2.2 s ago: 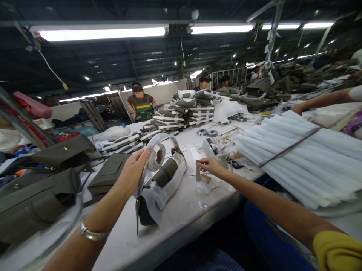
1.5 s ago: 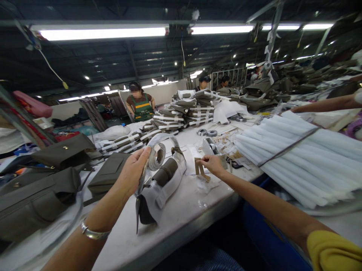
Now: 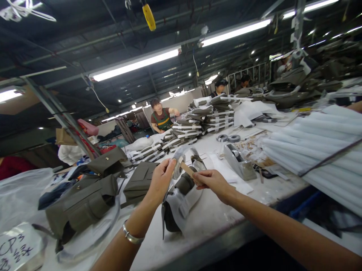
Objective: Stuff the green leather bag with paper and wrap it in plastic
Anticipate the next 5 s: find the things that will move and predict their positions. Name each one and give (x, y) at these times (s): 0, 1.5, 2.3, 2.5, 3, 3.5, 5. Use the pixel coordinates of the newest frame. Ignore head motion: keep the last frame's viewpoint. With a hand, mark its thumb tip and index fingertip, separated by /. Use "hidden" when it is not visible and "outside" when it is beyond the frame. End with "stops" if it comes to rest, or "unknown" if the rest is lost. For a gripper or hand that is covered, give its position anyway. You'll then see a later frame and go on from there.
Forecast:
coiled plastic-wrapped bag strap: (179, 167) (183, 164) (186, 168) (184, 171) (184, 171) (184, 171) (177, 176)
brown paper strip: (189, 172) (180, 162) (188, 167) (186, 168) (185, 170) (183, 169) (183, 172)
left hand: (176, 160)/(177, 168) (184, 166)/(184, 164) (187, 172)/(184, 165) (187, 174)/(184, 166) (184, 174)/(186, 167) (184, 181)/(187, 171) (181, 175)/(178, 173)
right hand: (192, 174)/(191, 178) (184, 165)/(186, 171) (190, 167)/(189, 175) (190, 167)/(192, 178) (188, 169)/(191, 180) (188, 171)/(190, 180) (241, 151)/(242, 158)

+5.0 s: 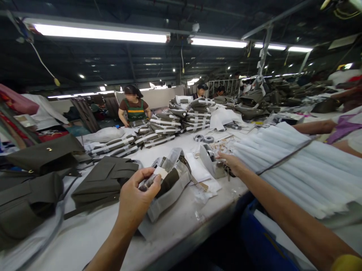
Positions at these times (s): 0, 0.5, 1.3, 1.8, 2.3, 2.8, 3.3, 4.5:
coiled plastic-wrapped bag strap: (153, 178) (153, 175) (155, 178) (157, 182) (158, 174) (152, 177) (154, 171) (171, 188)
brown hang tag with string: (203, 186) (203, 186) hidden hidden hidden hidden hidden (195, 183)
left hand: (158, 177)/(154, 174) (157, 174)/(153, 171) (159, 181)/(156, 176) (162, 185)/(159, 179) (159, 176)/(157, 175) (158, 175)/(156, 174) (153, 171)/(149, 169) (205, 187)/(204, 179)
right hand: (217, 153)/(217, 159) (219, 171)/(222, 175) (161, 174)/(164, 183) (163, 178)/(173, 190) (174, 180)/(170, 170) (160, 180)/(152, 168) (182, 168)/(177, 157) (199, 183)/(200, 189)

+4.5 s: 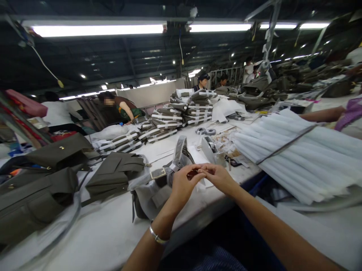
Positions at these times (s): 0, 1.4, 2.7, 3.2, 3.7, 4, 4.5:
brown hang tag with string: (196, 172) (208, 179) (213, 180) (214, 182) (204, 190) (201, 200) (208, 199)
left hand: (204, 174)/(203, 167) (190, 182)/(191, 182) (195, 175)/(196, 171) (197, 179)/(199, 173) (186, 170)/(184, 165) (195, 176)/(195, 171) (179, 180)/(178, 173)
right hand: (198, 171)/(200, 176) (213, 175)/(211, 173) (217, 179)/(215, 178) (215, 181)/(212, 179) (207, 191)/(201, 184) (201, 202)/(195, 178) (203, 196)/(195, 195)

